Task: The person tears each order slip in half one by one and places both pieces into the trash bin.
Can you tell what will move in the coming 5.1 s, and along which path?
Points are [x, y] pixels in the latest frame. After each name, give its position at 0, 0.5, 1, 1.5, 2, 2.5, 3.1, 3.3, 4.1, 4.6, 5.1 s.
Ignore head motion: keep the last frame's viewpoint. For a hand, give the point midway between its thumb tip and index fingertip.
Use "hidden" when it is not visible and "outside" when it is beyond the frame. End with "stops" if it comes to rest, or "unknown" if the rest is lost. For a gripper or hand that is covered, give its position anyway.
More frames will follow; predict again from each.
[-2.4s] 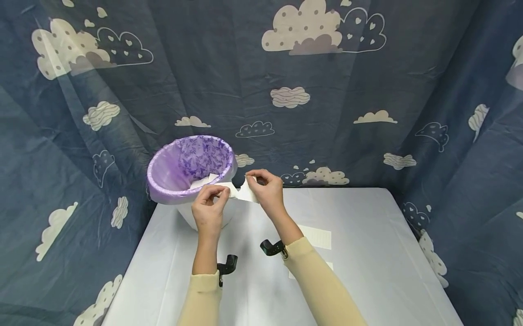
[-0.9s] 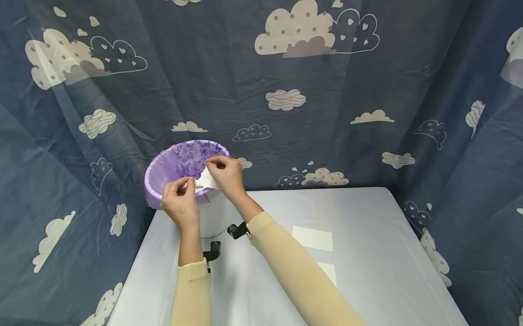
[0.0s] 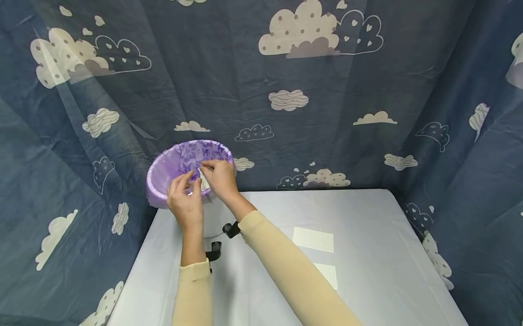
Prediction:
left hand: [204, 174] [202, 172] [211, 173] [234, 174] [264, 190] [278, 203] [289, 220] [294, 229] [309, 254] [316, 264] [318, 268]
right hand: [210, 164] [211, 163] [221, 163] [244, 171] [274, 188] [293, 205] [312, 231] [315, 241] [322, 261] [322, 268] [322, 267]

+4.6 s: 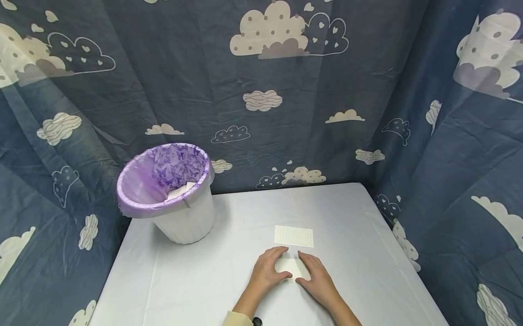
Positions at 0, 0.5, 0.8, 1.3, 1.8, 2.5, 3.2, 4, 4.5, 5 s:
white paper order slip: [292, 269] [293, 269] [294, 272] [295, 271] [291, 267] [281, 261] [269, 252] [262, 249] stops
left hand: [297, 260] [299, 263] [299, 262] [301, 259] [297, 252] [287, 244] [275, 234] [268, 232] stops
right hand: [303, 263] [303, 263] [304, 260] [305, 257] [299, 251] [289, 245] [275, 235] [269, 233] stops

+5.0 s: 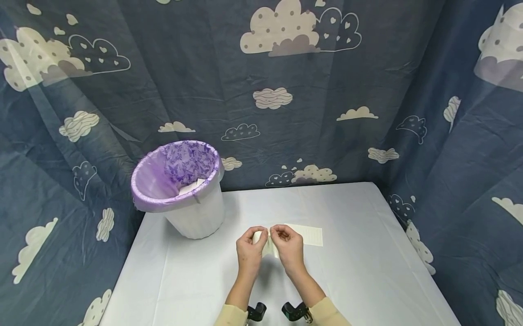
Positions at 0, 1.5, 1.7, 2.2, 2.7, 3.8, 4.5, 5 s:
white paper order slip: [270, 246] [272, 247] [273, 246] [274, 247] [274, 246] [260, 245] [254, 240] [243, 228]
left hand: [275, 229] [273, 228] [273, 228] [272, 229] [270, 229] [264, 228] [258, 223] [244, 212]
right hand: [278, 228] [285, 227] [285, 228] [288, 227] [291, 226] [300, 226] [287, 221] [270, 207]

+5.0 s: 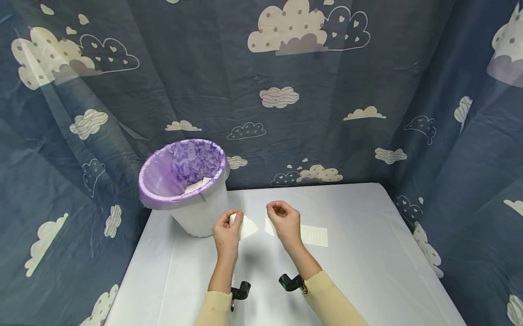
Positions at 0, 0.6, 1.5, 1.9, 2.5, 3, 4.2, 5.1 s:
white paper order slip: [248, 227] [235, 209] [195, 182] [187, 179] [185, 176] hidden hidden hidden
left hand: [250, 211] [234, 193] [190, 167] [182, 165] [177, 163] [177, 163] [218, 171] [257, 190]
right hand: [275, 206] [252, 186] [213, 161] [205, 158] [204, 157] [204, 156] [246, 163] [293, 196]

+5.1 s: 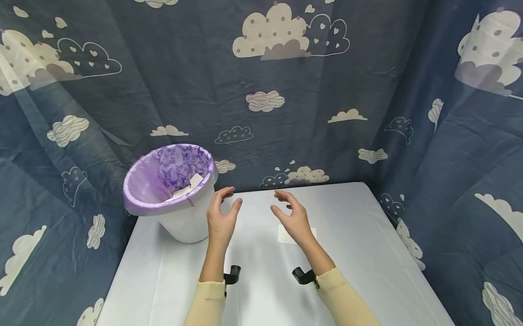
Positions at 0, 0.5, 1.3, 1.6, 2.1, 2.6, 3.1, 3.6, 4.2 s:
left hand: [246, 193] [263, 204] [286, 217] [293, 222] [299, 227] [301, 231] [302, 235] [302, 233] [299, 226]
right hand: [281, 198] [296, 207] [306, 223] [308, 227] [308, 229] [307, 230] [305, 232] [303, 233] [301, 228]

